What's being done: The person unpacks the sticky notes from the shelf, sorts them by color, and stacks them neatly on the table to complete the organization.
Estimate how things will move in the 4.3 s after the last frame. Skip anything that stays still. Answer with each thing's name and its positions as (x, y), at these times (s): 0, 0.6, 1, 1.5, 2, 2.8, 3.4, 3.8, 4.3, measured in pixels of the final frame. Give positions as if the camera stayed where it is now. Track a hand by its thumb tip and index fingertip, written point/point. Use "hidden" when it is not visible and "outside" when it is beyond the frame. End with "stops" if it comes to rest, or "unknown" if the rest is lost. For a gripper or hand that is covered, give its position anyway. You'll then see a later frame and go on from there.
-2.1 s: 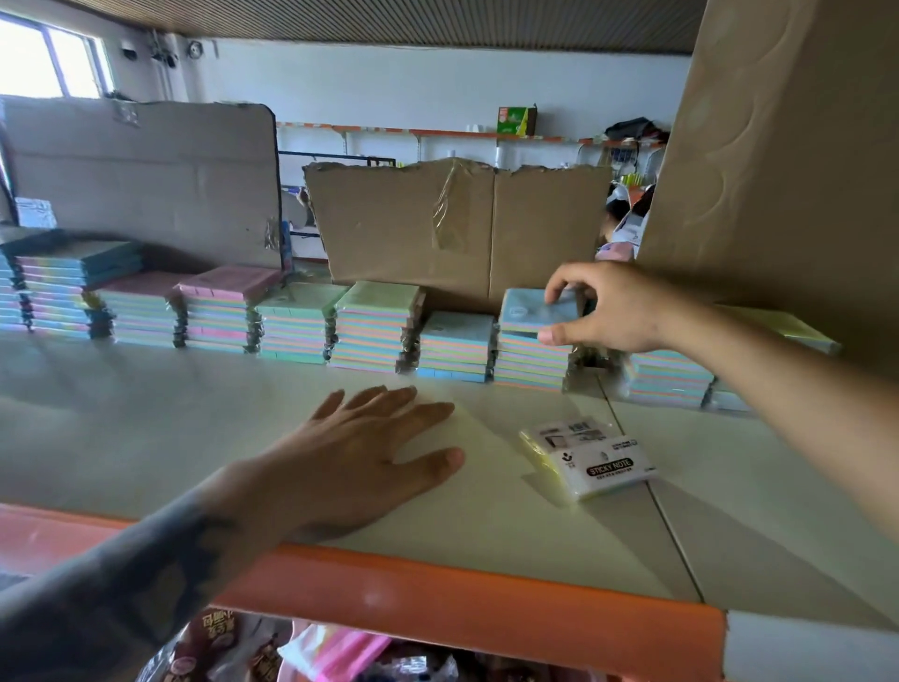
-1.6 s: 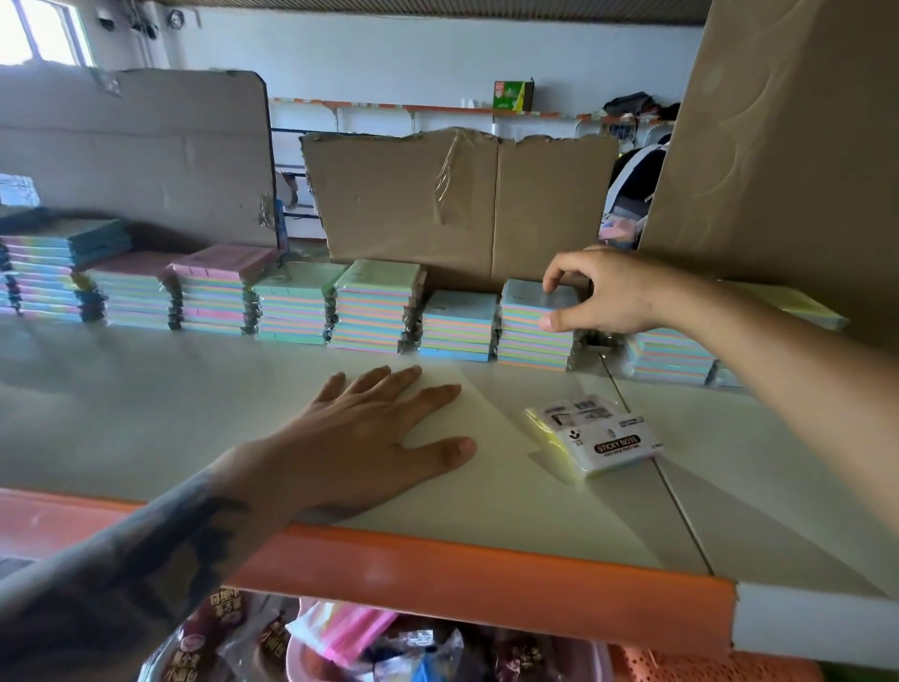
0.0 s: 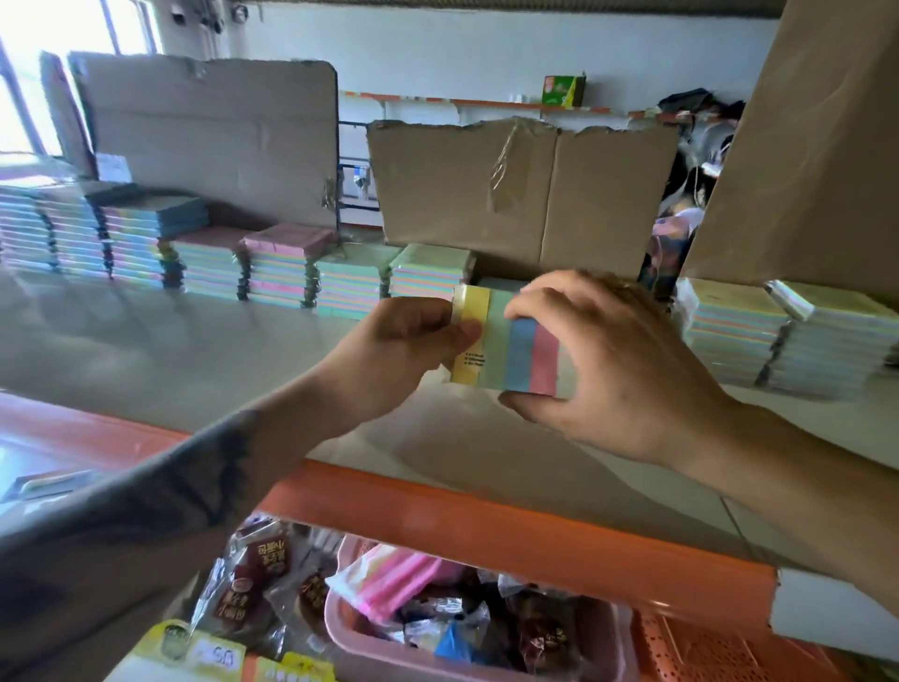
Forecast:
striped sticky note pack: (506, 342) (124, 282) (113, 174) (128, 191) (78, 183) hidden hidden hidden hidden
left hand: (479, 333)/(457, 364) (62, 317)/(124, 296) (7, 319)/(78, 283) (26, 324)/(85, 286) (69, 296)/(152, 271) (756, 503)/(727, 441) outside outside outside
right hand: (504, 407)/(510, 319) (117, 321)/(158, 276) (122, 196)/(136, 174) (144, 212)/(150, 197) (168, 261)/(178, 212) (855, 553)/(858, 465) outside outside outside

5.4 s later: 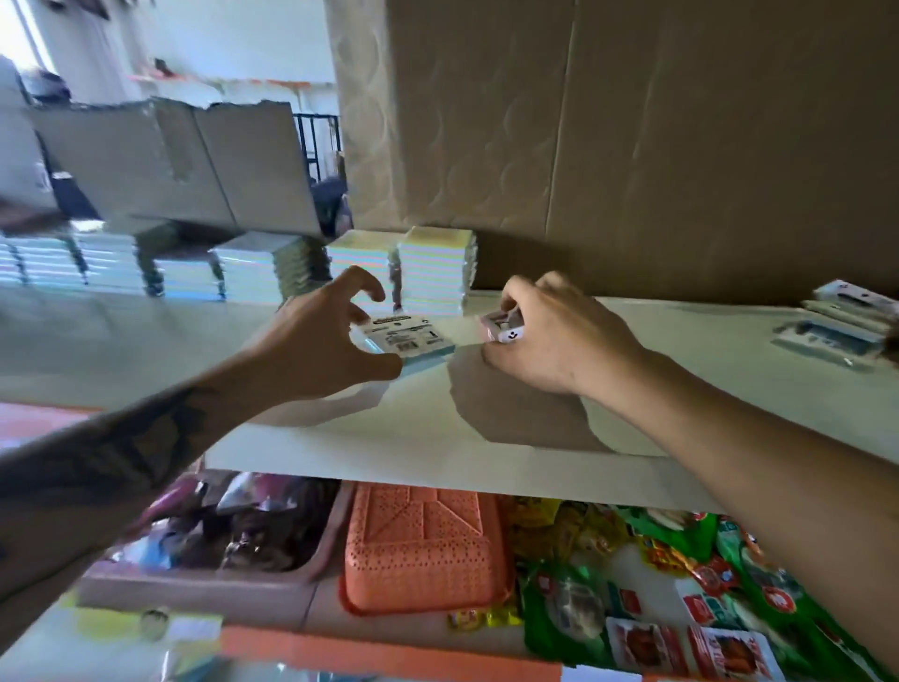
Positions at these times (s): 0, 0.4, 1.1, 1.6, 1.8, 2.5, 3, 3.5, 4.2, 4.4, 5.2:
blue sticky note pack: (405, 339) (312, 357) (326, 321) (296, 312) (280, 309) (268, 343) (147, 234) (188, 245) (195, 246) stops
striped sticky note pack: (506, 325) (416, 345) (389, 347) (367, 348) (367, 348) (367, 348) (367, 348) (367, 348) (367, 348) (367, 348) (431, 366)
left hand: (410, 370)/(389, 304) (295, 390)/(320, 330) (297, 360)/(313, 345) (267, 296)/(291, 308) (268, 290)/(282, 299) (255, 318)/(271, 325) (28, 346)/(96, 302) (52, 355)/(103, 307) (70, 344)/(135, 290) (193, 349)/(235, 295) (381, 395)/(391, 338)
right hand: (476, 338)/(506, 320) (368, 350)/(414, 345) (334, 327)/(342, 300) (319, 350)/(339, 308) (301, 371)/(328, 287) (293, 378)/(254, 292) (130, 271)/(162, 219) (171, 261)/(203, 239) (181, 288)/(221, 275) (248, 322)/(288, 298) (436, 393)/(420, 362)

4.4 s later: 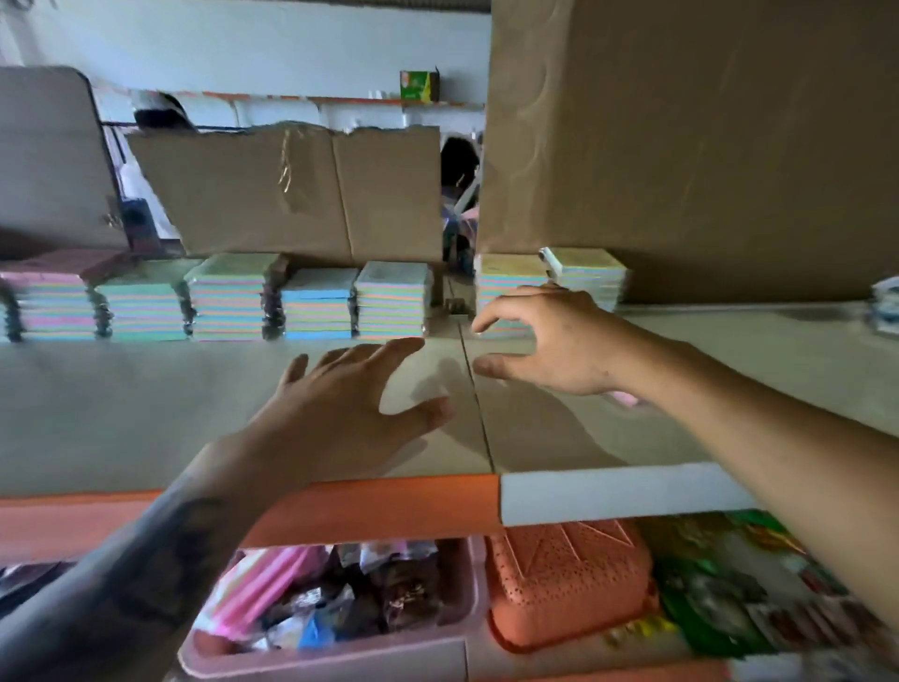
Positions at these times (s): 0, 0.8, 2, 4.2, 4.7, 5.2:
striped sticky note pack: (622, 395) (670, 389) (453, 379) hidden hidden outside
left hand: (451, 399)/(422, 334) (651, 425)/(595, 364) (461, 429)/(396, 309) unknown
right hand: (471, 362)/(471, 332) (656, 415)/(625, 386) (464, 449)/(435, 328) outside outside outside

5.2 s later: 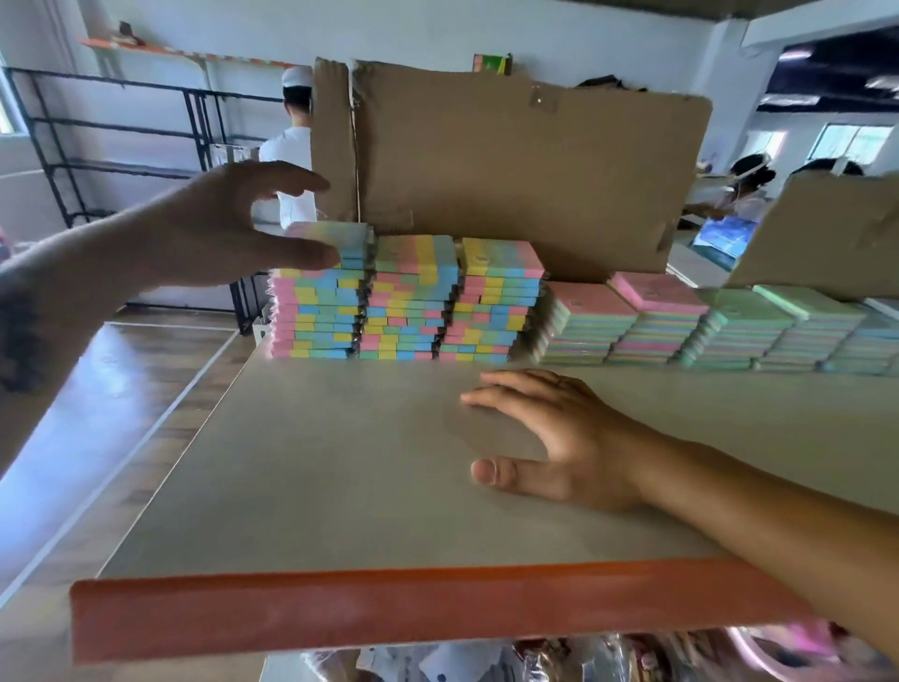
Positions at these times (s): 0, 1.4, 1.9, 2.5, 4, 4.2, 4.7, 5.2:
left hand: (339, 262)/(334, 194) outside outside outside outside outside outside outside
right hand: (479, 468)/(463, 391) outside outside outside outside outside outside outside

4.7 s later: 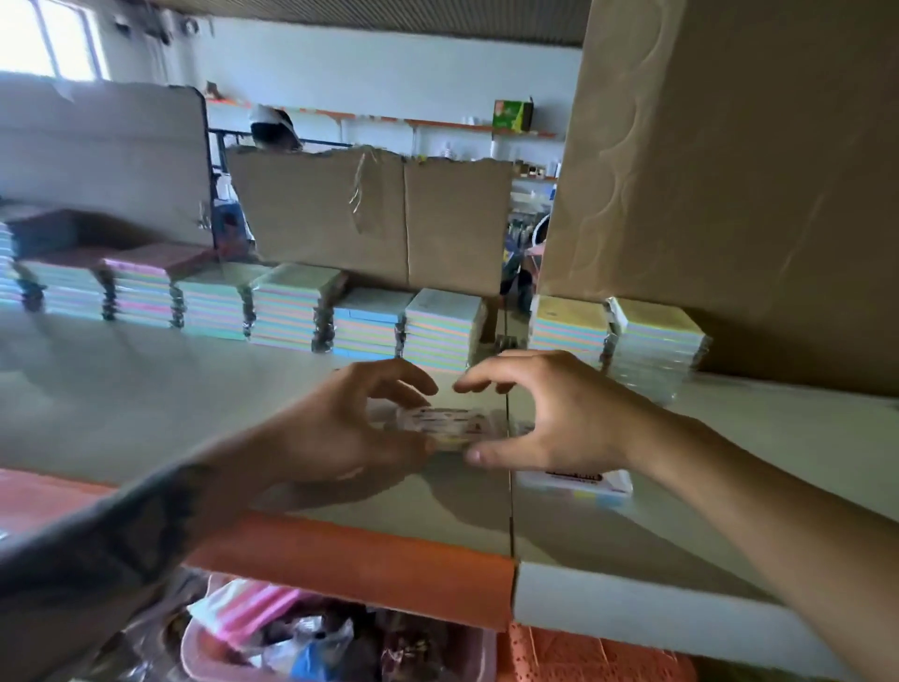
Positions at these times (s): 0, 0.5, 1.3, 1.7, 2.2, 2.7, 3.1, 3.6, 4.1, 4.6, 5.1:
blue sticky note pack: (441, 426) (445, 364) (435, 411) (435, 363) (368, 291) (373, 296) stops
striped sticky note pack: (573, 477) (573, 477) (573, 477) (573, 477) (573, 477) (573, 477) (586, 464) (565, 432) (411, 391) (44, 337) outside
left hand: (431, 445)/(434, 398) (435, 400)/(427, 390) (423, 382)/(426, 395) (359, 369)/(371, 349) (323, 433)/(332, 369) (370, 436)/(373, 371) (519, 494)/(517, 414) (526, 430)/(529, 435) (399, 380)/(392, 395) outside/(11, 313) outside
right hand: (465, 456)/(454, 389) (470, 380)/(483, 363) (471, 448)/(453, 392) (433, 421)/(433, 344) (354, 311)/(375, 282) (432, 386)/(435, 353) (563, 507)/(551, 448) (589, 374)/(570, 428) (402, 460)/(409, 345) (28, 381)/(87, 325) outside

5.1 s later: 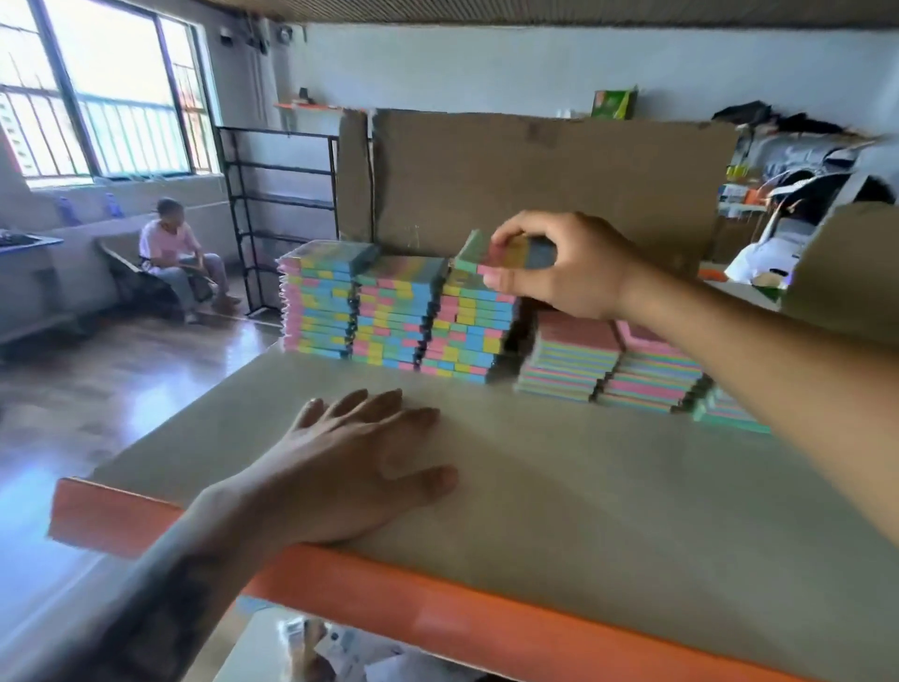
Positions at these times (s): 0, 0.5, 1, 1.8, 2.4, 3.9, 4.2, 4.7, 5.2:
striped sticky note pack: (504, 255) (487, 272) stops
left hand: (456, 470)/(439, 395) (453, 470)/(441, 398) (488, 460)/(468, 392) outside outside outside outside outside outside
right hand: (482, 279)/(493, 250) (474, 291)/(479, 272) (516, 314)/(507, 265) outside unknown

